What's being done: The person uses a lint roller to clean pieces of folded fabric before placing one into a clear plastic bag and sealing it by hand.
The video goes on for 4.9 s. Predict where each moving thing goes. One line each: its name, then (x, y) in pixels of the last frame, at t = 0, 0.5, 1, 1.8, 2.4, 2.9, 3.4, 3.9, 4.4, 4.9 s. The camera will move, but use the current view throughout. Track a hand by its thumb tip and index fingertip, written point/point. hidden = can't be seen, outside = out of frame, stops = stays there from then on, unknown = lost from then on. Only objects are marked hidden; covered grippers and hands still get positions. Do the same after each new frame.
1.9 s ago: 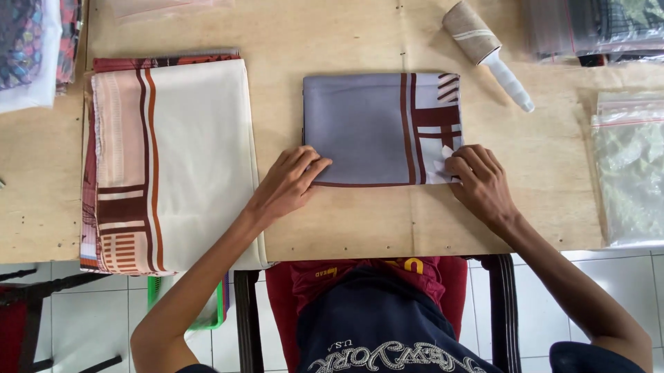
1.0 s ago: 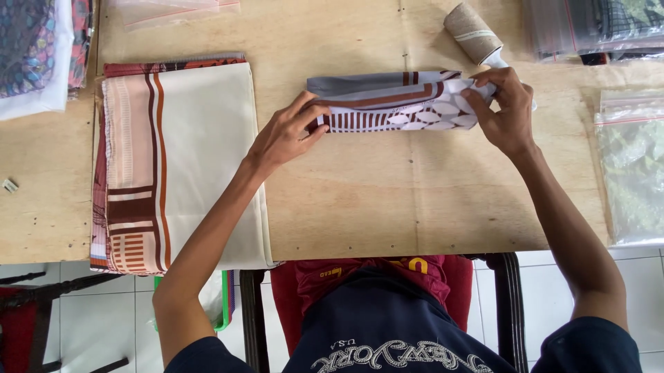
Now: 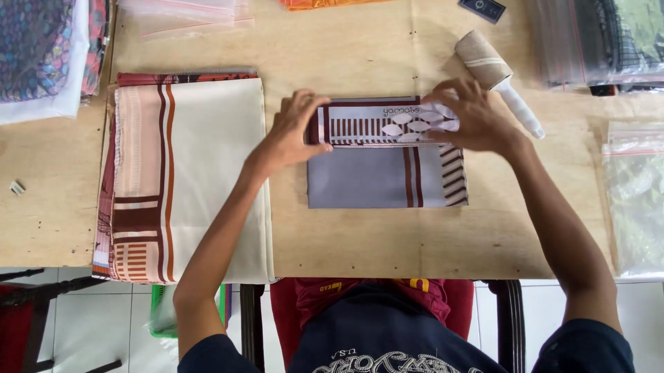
folded grey-purple patterned scarf: (386, 152) (386, 152) (386, 155) (387, 153) (390, 82) (379, 149) (383, 158) (382, 156) stops
lint roller with white handle: (497, 79) (497, 79) (497, 79) (497, 79) (497, 79) (497, 79) (497, 79) (496, 94) (446, 117) (450, 92)
left hand: (329, 148)/(327, 104) (322, 113)/(319, 118) (322, 148)/(317, 149) (336, 122)/(338, 97) (311, 68)/(317, 60) (327, 202)/(340, 190) (367, 226)/(374, 193) (414, 215)/(437, 193) stops
right hand: (428, 137)/(425, 105) (427, 111)/(430, 110) (425, 121)/(422, 104) (416, 116)/(414, 96) (453, 47)/(452, 33) (427, 185)/(431, 190) (484, 140)/(493, 127) (503, 108)/(508, 109) (454, 131)/(460, 122) (460, 105)/(466, 100)

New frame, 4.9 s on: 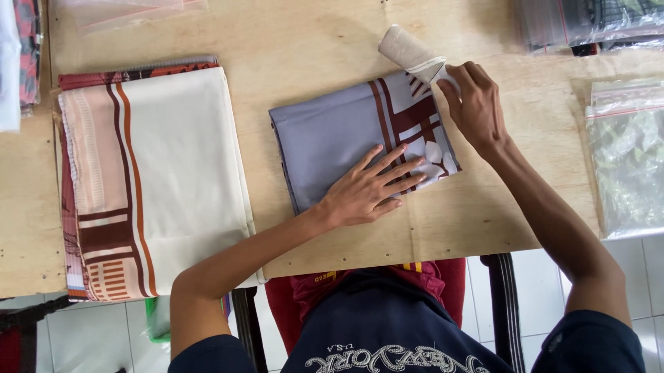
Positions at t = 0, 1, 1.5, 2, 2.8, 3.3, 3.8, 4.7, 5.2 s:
lint roller with white handle: (431, 68) (408, 114) (421, 191) (440, 176) (321, 106) (326, 131) (358, 83) (330, 134) (391, 159)
left hand: (403, 202)/(425, 175) (365, 136)/(359, 96) (368, 139)/(361, 96) (339, 98)/(339, 78) (357, 238)/(366, 188) (358, 236)/(367, 188) (326, 165)/(330, 144) (312, 101)/(327, 94) (316, 96)/(327, 95)
right hand: (441, 79)/(447, 73) (422, 135)/(417, 126) (432, 217)/(430, 207) (444, 203)/(458, 195) (335, 108)/(331, 95) (340, 129)/(339, 115) (372, 93)/(367, 78) (350, 138)/(343, 127) (415, 148)/(400, 147)

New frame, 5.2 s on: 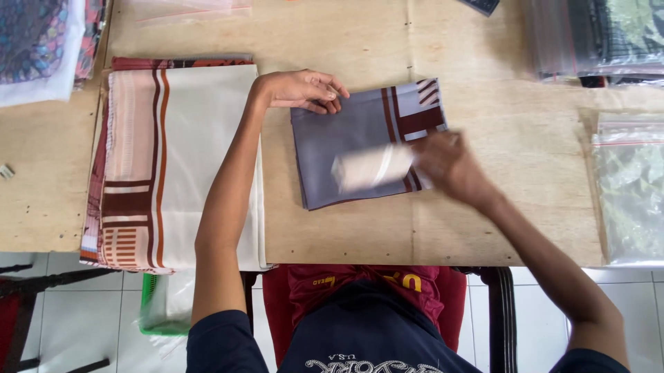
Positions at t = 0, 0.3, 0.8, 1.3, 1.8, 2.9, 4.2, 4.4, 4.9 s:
folded grey-purple patterned scarf: (371, 140) (371, 140) (371, 140) (371, 140) (371, 140) (371, 140) (371, 140) (387, 136) (393, 119)
lint roller with white handle: (399, 161) (445, 32) (453, 20) stops
clear plastic zip bag: (632, 192) (632, 192) (632, 192) (632, 192) outside outside (347, 55) (333, 51) (321, 68)
left hand: (336, 97)/(346, 99) (322, 89)/(329, 80) (456, 102)/(477, 74) outside (642, 154)/(659, 156) outside (306, 77)/(301, 68) (300, 87)/(297, 64) (353, 187)/(355, 130)
right hand: (423, 155)/(409, 152) (457, 42)/(457, 28) (518, 48)/(532, 21) outside outside outside (373, 200)/(377, 170) (375, 185)/(376, 169) (402, 131)/(394, 134)

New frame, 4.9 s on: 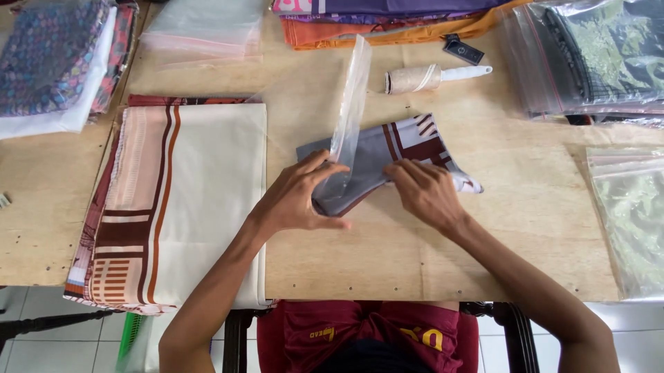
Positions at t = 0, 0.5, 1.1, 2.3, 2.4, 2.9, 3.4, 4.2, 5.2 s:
folded grey-purple patterned scarf: (386, 164) (420, 178) (414, 221) (415, 233) stops
clear plastic zip bag: (316, 114) (350, 67) (293, 85) (322, 127) (322, 128) (331, 137) (331, 129) (349, 128) (353, 129)
left hand: (347, 228)/(349, 173) (317, 156)/(317, 148) (232, 53)/(262, 43) (348, 178)/(351, 169) (349, 181)/(352, 172) (363, 200)/(361, 191) (366, 183)/(366, 185) (368, 174)/(370, 180) (374, 177)/(373, 187)
right hand: (395, 174)/(387, 177) (419, 127)/(409, 126) (423, 190)/(408, 176) (397, 233)/(400, 204) (395, 232)/(397, 200) (393, 203)/(375, 175) (393, 186)/(375, 171) (394, 180)/(388, 184) (387, 173)/(390, 186)

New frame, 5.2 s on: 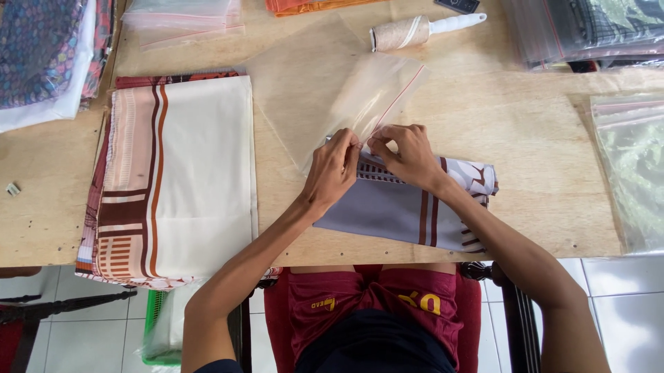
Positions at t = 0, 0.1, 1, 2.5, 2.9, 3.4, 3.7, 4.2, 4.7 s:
folded grey-purple patterned scarf: (405, 199) (404, 197) (402, 192) (406, 202) (407, 201) (404, 198) (408, 195) (496, 188) (444, 166)
clear plastic zip bag: (334, 93) (333, 92) (307, 86) (304, 80) (302, 90) (309, 95) (302, 84) (335, 114) (335, 105)
left hand: (358, 142)/(357, 153) (358, 143)/(355, 154) (302, 113)/(304, 121) (307, 144)/(317, 135) (304, 138)/(321, 132) (319, 139)/(325, 124) (299, 128)/(330, 105) (362, 155)/(401, 130) (383, 136)/(398, 74)
right hand: (372, 138)/(376, 151) (373, 138)/(377, 153) (369, 173)/(375, 133) (380, 173)/(382, 177) (375, 199)/(373, 189) (364, 219)/(363, 199) (374, 184)/(369, 181) (490, 164)/(493, 173) (458, 139)/(474, 155)

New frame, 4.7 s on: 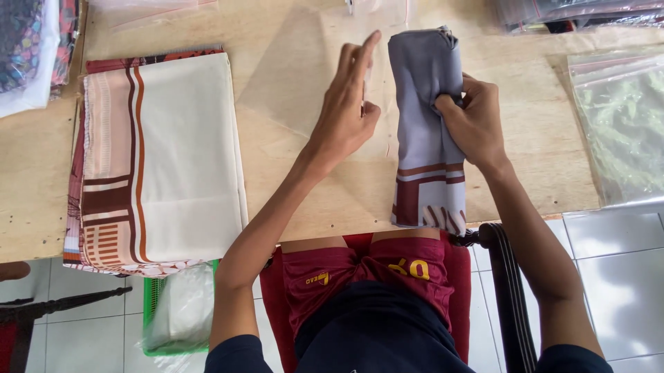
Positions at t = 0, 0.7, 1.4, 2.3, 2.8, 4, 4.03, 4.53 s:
folded grey-purple patterned scarf: (428, 130) (396, 130) (366, 83) (405, 115) (386, 121) (367, 107) (364, 105) (380, 101)
clear plastic zip bag: (316, 73) (324, 65) (346, 69) (399, 95) (383, 94) (370, 94) (369, 94) (374, 106)
left hand: (367, 103)/(378, 35) (358, 95)/(407, 45) (407, 118)/(478, 106) (430, 151)/(453, 118) (401, 170)/(426, 131) (398, 184)/(426, 144) (395, 184)/(429, 146) (392, 195)/(436, 153)
right hand: (442, 102)/(458, 116) (372, 89)/(368, 81) (366, 51)/(361, 48) (383, 54)/(384, 46) (369, 101)/(349, 92) (303, 97)/(294, 79) (308, 90)/(294, 73) (334, 83)/(329, 74)

